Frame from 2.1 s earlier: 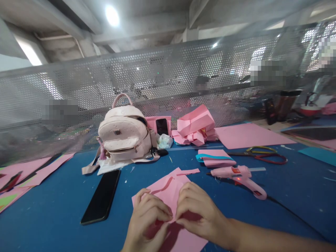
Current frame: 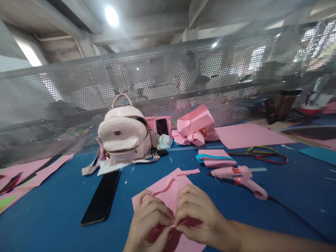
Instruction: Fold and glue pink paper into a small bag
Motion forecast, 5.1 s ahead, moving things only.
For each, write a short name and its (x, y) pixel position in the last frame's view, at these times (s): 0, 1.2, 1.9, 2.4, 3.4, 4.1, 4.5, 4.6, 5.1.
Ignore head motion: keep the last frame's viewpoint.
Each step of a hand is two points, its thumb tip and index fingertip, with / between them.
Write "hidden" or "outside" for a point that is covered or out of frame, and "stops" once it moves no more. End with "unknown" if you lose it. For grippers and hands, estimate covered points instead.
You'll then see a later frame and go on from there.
folded pink paper bag: (174, 217) (174, 216) (174, 216) (175, 217) (172, 210) (171, 205) stops
left hand: (168, 220)/(171, 228) (168, 220)/(171, 226) (168, 219)/(172, 226) (168, 220)/(172, 226) (162, 216)/(166, 224) (166, 209)/(166, 224) (165, 207)/(166, 223) (165, 207)/(166, 223) (168, 210)/(167, 223)
right hand: (174, 224)/(176, 225) (175, 220)/(176, 222) (175, 220)/(176, 222) (175, 223)/(179, 224) (180, 212)/(180, 212) (179, 209)/(182, 215) (180, 212)/(183, 217) (179, 212)/(181, 215) (179, 212)/(180, 218)

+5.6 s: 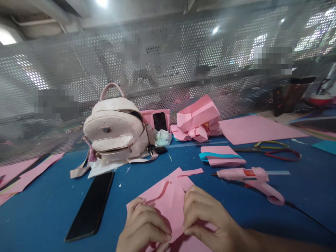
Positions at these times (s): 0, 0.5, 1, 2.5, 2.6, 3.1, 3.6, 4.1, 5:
folded pink paper bag: (173, 220) (173, 220) (174, 224) (161, 230) (161, 227) (167, 226) (169, 230) (170, 233) (180, 220)
left hand: (169, 228)/(167, 244) (169, 228)/(167, 244) (170, 232)/(171, 247) (133, 210)/(139, 213) (136, 208)/(141, 210) (152, 224)/(157, 227) (151, 220)/(156, 226) (152, 222)/(158, 227) (149, 210)/(148, 188)
right hand: (184, 228)/(187, 233) (184, 224)/(185, 232) (182, 239)/(185, 244) (186, 218)/(181, 210) (187, 222)/(181, 213) (191, 211)/(187, 210) (194, 219)/(193, 221) (194, 224)/(191, 222) (194, 181)/(196, 185)

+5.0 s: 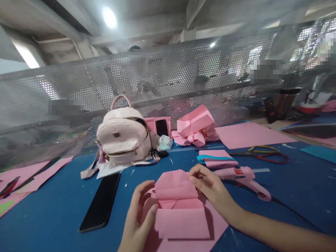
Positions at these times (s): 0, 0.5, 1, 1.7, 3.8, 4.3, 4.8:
folded pink paper bag: (179, 208) (174, 218) (179, 228) (180, 230) (176, 225) (174, 223) (177, 228)
pink hot glue gun: (241, 176) (241, 176) (241, 176) (241, 176) (211, 177) (208, 193) (208, 201)
left hand: (154, 201)/(152, 184) (155, 198)/(155, 202) (160, 213)/(158, 221) (166, 215)/(170, 219) (159, 206)/(159, 205) (157, 202)/(160, 204) (158, 206)/(163, 210)
right hand: (190, 176)/(192, 180) (181, 195)/(187, 196) (188, 208)/(189, 210) (183, 213)/(181, 216) (212, 197)/(207, 201) (213, 208)/(206, 214) (209, 217)/(198, 210)

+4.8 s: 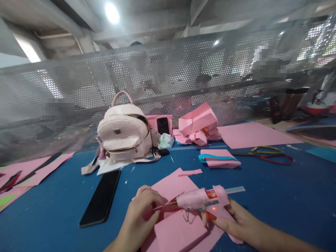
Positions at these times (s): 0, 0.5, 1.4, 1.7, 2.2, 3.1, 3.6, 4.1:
folded pink paper bag: (177, 227) (178, 227) (178, 224) (177, 223) (177, 221) (173, 220) (172, 217) (171, 215)
pink hot glue gun: (209, 200) (208, 202) (210, 199) (211, 199) (211, 199) (213, 197) (213, 196) (214, 194)
left hand: (158, 204)/(163, 208) (157, 204)/(163, 209) (156, 203)/(164, 206) (157, 202)/(164, 207) (157, 202)/(162, 207) (151, 202)/(160, 205) (151, 201)/(159, 203) (150, 200)/(155, 201)
right hand: (210, 217)/(199, 209) (209, 219)/(206, 220) (212, 213)/(195, 199) (213, 213)/(198, 205) (213, 210)/(205, 216) (212, 209)/(201, 207) (213, 208)/(199, 203) (213, 206)/(197, 199)

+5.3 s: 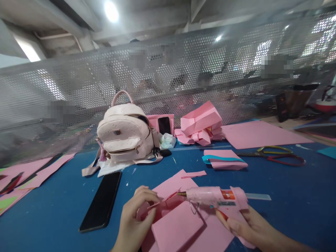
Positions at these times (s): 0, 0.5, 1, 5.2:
pink hot glue gun: (223, 200) (219, 213) (219, 210) (224, 197)
right hand: (221, 213)/(205, 199) (222, 236)/(198, 218) (222, 229)/(196, 204) (219, 211)/(219, 222)

